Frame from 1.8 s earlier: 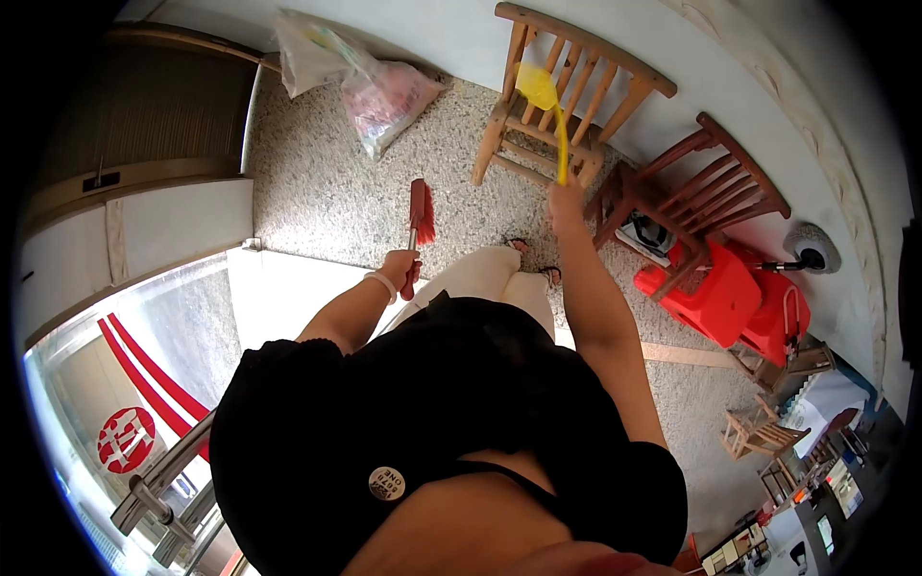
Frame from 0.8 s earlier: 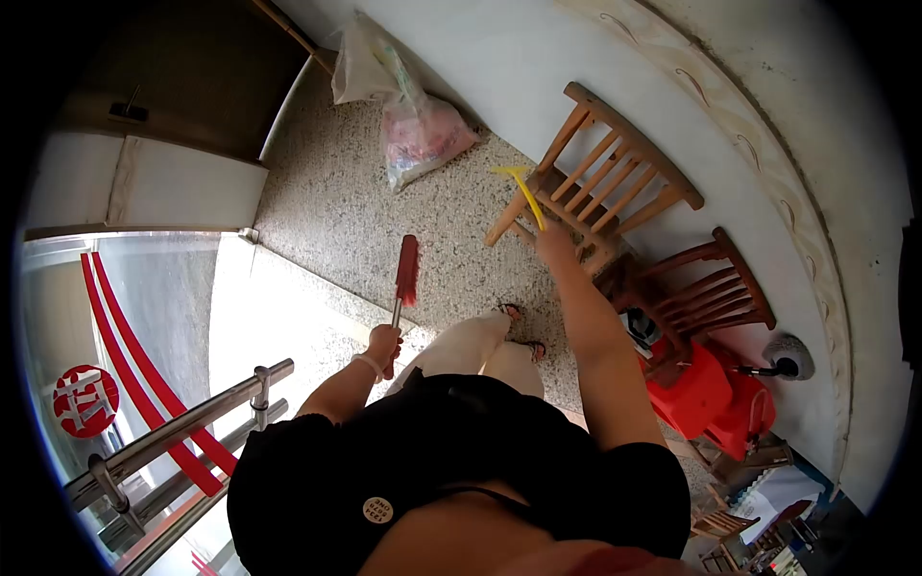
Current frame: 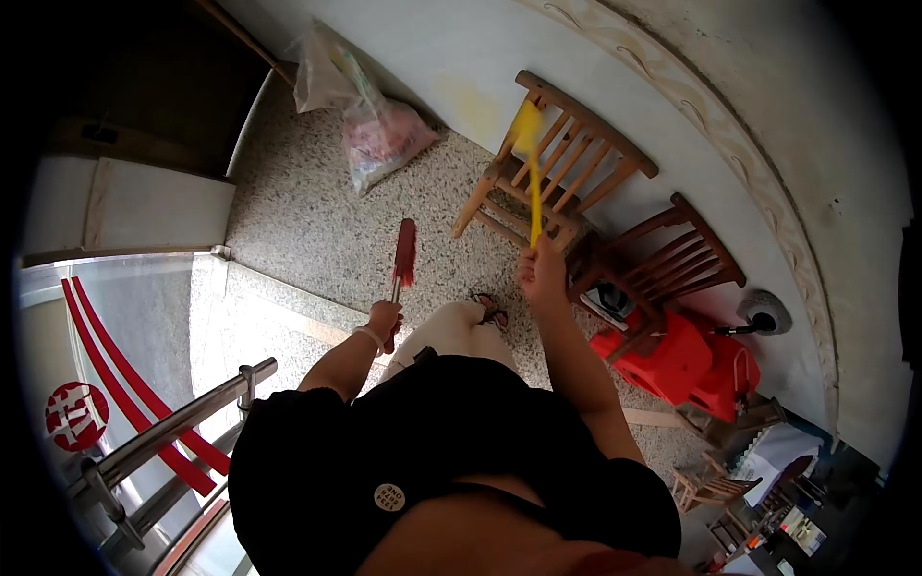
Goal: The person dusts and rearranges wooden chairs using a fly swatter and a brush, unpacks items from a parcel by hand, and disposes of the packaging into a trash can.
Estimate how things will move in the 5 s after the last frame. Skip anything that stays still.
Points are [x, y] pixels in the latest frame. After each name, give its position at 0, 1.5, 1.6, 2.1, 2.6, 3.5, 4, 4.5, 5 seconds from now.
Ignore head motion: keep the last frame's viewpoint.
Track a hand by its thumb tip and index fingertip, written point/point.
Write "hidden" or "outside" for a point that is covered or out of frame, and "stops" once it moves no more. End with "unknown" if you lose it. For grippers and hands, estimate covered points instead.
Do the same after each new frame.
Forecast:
yellow fly swatter: [533, 163] [477, 64] [463, 73] [563, 66] [572, 143] [715, 371] [631, 381] [468, 265] [487, 231]
red hand brush: [402, 269] [321, 232] [313, 238] [302, 223] [340, 205] [460, 231] [475, 229] [391, 234] [379, 215]
left hand: [399, 304]/[398, 312] [320, 262]/[321, 267] [315, 266]/[315, 272] [313, 242]/[313, 247] [342, 232]/[340, 237] [465, 246]/[456, 258] [482, 248]/[476, 256] [406, 251]/[405, 258] [388, 236]/[384, 244]
right hand: [541, 235]/[533, 233] [492, 107]/[499, 106] [486, 111]/[492, 110] [639, 139]/[639, 137] [571, 286]/[582, 268] [670, 377]/[669, 372] [585, 384]/[583, 380] [514, 321]/[511, 312] [522, 278]/[522, 280]

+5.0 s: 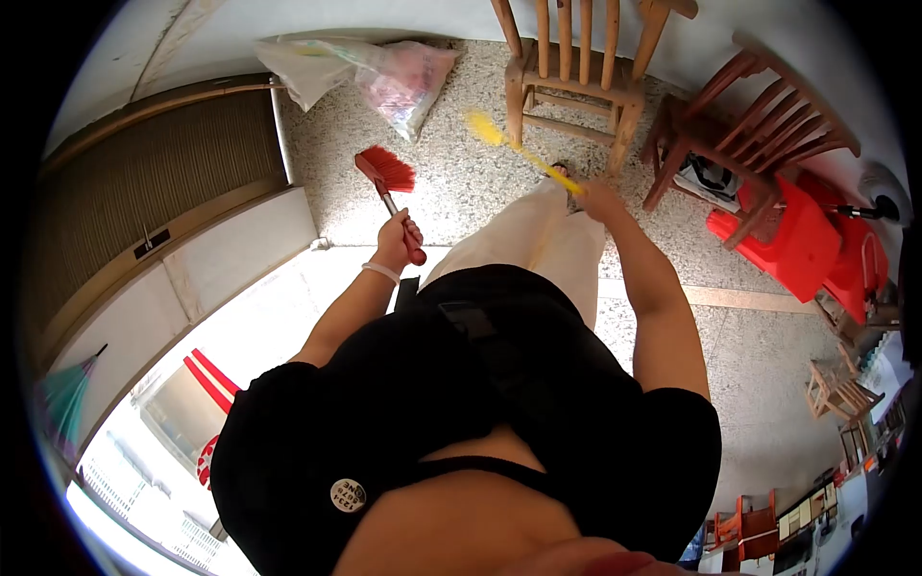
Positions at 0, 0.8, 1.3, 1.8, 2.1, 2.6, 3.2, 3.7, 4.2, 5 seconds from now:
yellow fly swatter: [520, 150] [478, 95] [502, 59] [509, 64] [589, 137] [697, 156] [815, 247] [758, 337] [749, 337] [695, 323]
red hand brush: [388, 194] [386, 179] [382, 195] [374, 207] [375, 166] [502, 130] [708, 248] [673, 319] [679, 322] [650, 357]
light brown wooden chair: [579, 79] [579, 79] [579, 79] [579, 79] [579, 79] [579, 79] [579, 79] [577, 60] [585, 103] [513, 141]
left hand: [407, 209]/[405, 219] [408, 192]/[407, 201] [403, 209]/[402, 219] [396, 221]/[394, 230] [389, 170]/[391, 182] [507, 158]/[501, 167] [679, 162]/[672, 156] outside [618, 42]/[626, 41] [469, 155]/[469, 155]
right hand: [580, 190]/[583, 191] [543, 189]/[545, 189] [482, 128]/[478, 142] [482, 136]/[482, 147] [605, 226]/[598, 241] [610, 241]/[598, 248] [690, 254]/[705, 246] [669, 317]/[674, 316] [675, 323]/[677, 319] [635, 360]/[641, 355]

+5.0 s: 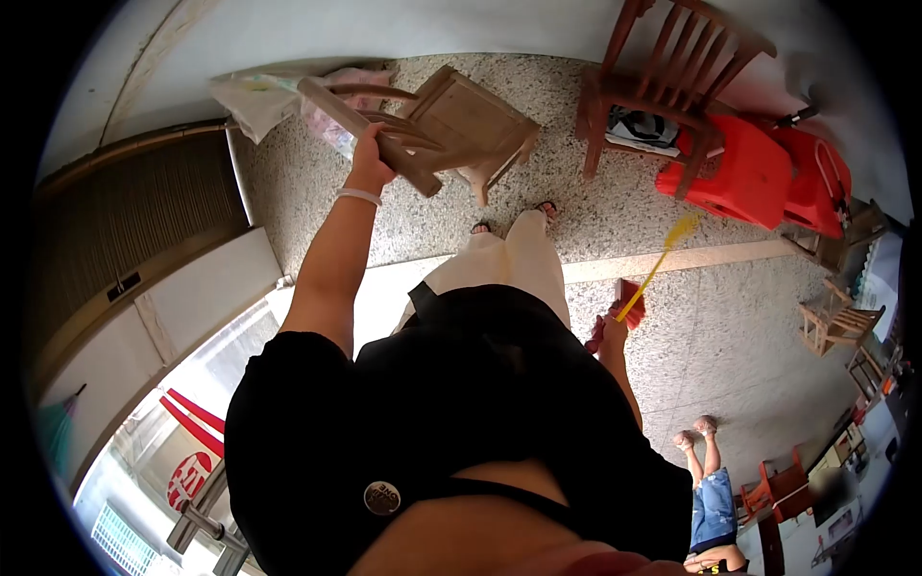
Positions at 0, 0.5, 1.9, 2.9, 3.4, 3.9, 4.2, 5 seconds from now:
yellow fly swatter: [658, 262] [616, 242] [616, 215] [435, 222] [505, 212] [565, 167] [504, 158] [430, 246]
red hand brush: [619, 310] [580, 297] [564, 263] [473, 278] [444, 293] [434, 310] [432, 308] [425, 319]
light brown wooden chair: [439, 127] [427, 148] [478, 118] stops
left hand: [386, 124]/[388, 127] [392, 166]/[389, 167] [503, 225]/[520, 207] [484, 322]/[487, 322] [466, 336]/[451, 322] [456, 347]/[445, 336] [454, 345]/[443, 334] [451, 354]/[441, 344]
right hand: [604, 317]/[610, 310] [569, 313]/[573, 307] [557, 289]/[562, 286] [489, 311]/[492, 308] [530, 285]/[537, 266] [548, 224]/[555, 212] [535, 223]/[538, 207] [488, 264]/[484, 254]

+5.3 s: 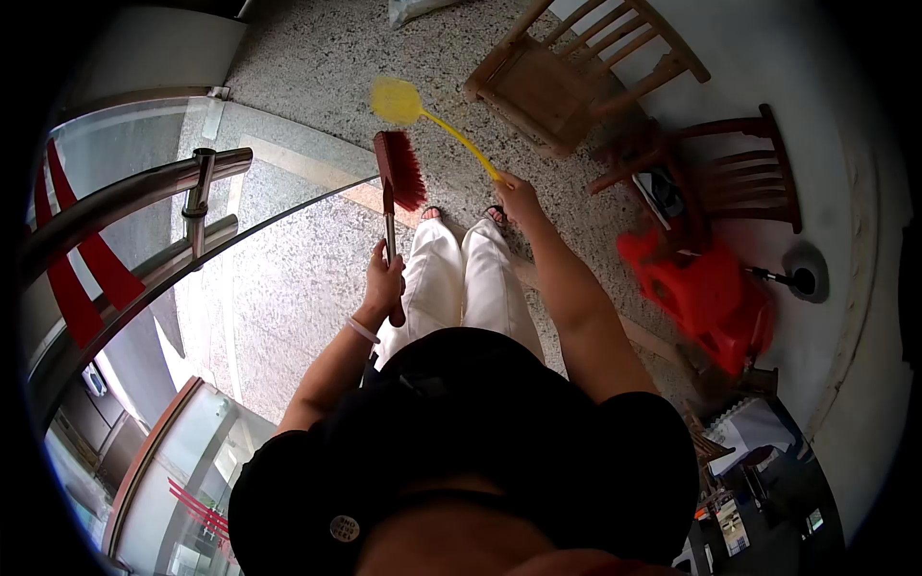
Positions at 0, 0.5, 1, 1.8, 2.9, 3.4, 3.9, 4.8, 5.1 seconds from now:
yellow fly swatter: [436, 121] [539, 67] [561, 60] [528, 96] [561, 78] [627, 96] [622, 191] [619, 161] [534, 157]
red hand brush: [392, 202] [402, 185] [401, 202] [383, 211] [391, 211] [403, 205] [441, 184] [429, 188] [410, 196]
left hand: [400, 257]/[386, 241] [409, 250]/[393, 231] [409, 254]/[393, 237] [395, 261]/[382, 248] [403, 260]/[388, 245] [409, 257]/[394, 241] [419, 243]/[414, 219] [409, 238]/[405, 222] [390, 244]/[387, 229]
right hand: [507, 181]/[506, 172] [544, 165]/[556, 144] [631, 127]/[626, 117] [593, 119]/[596, 118] [615, 151]/[619, 141] [605, 209]/[615, 195] [575, 267]/[571, 266] [547, 246]/[557, 236] [515, 214]/[524, 207]

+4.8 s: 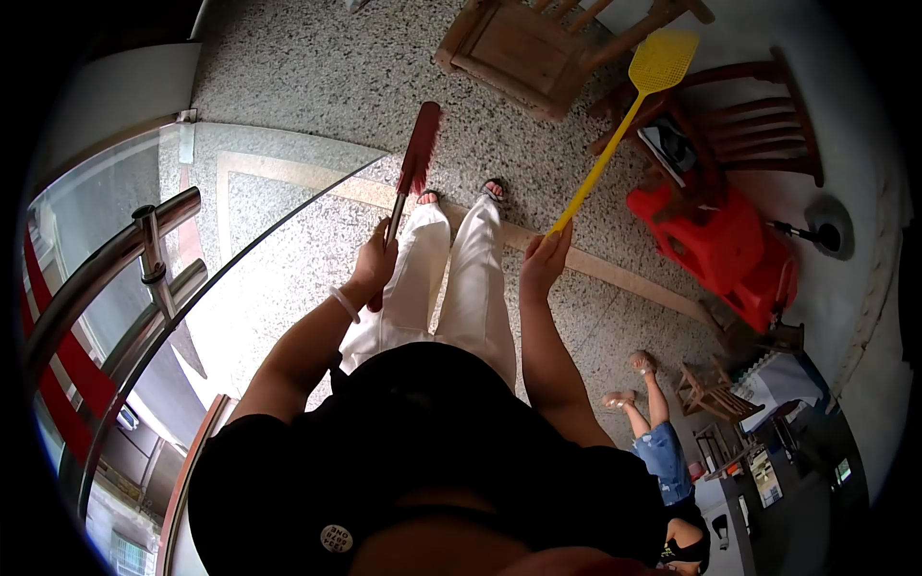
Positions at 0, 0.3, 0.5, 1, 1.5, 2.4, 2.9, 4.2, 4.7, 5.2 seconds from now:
yellow fly swatter: [627, 121] [525, 126] [562, 93] [575, 63] [569, 50] [510, 86] [688, 90] [475, 100] [564, 160] [647, 186]
red hand brush: [408, 181] [389, 192] [379, 192] [376, 193] [381, 199] [387, 211] [377, 206] [347, 242] [392, 191] [565, 252]
left hand: [394, 242]/[387, 224] [375, 251]/[370, 233] [367, 250]/[361, 232] [363, 249]/[359, 232] [370, 253]/[365, 238] [376, 265]/[371, 247] [363, 262]/[361, 241] [351, 279]/[355, 268] [405, 257]/[406, 238] [549, 383]/[567, 319]
right hand: [553, 232]/[564, 217] [512, 194]/[522, 183] [523, 191]/[536, 180] [532, 175]/[550, 159] [514, 164]/[530, 146] [518, 175]/[527, 160] [583, 201]/[608, 184] [511, 178]/[516, 176] [489, 210]/[485, 209] [535, 236]/[521, 238]

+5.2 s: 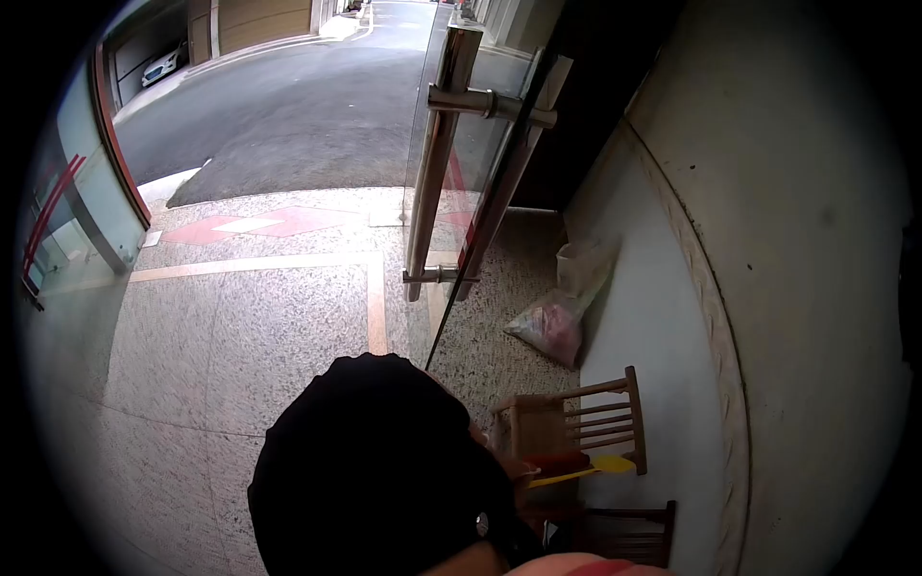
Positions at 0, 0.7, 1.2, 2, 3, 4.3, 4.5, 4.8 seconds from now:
yellow fly swatter: [579, 474] outside outside outside outside outside outside outside
red hand brush: [546, 465] [523, 570] outside outside outside outside outside outside
gray and black plastic mailer bag: [554, 543] [554, 543] [554, 543] [554, 543] [557, 551] outside outside outside
left hand: [510, 496]/[531, 483] [497, 511]/[493, 504] [542, 528]/[548, 525] [562, 552]/[566, 548] [540, 563]/[546, 555] outside outside outside
right hand: [525, 465]/[517, 464] [529, 565]/[523, 566] outside outside outside outside outside outside

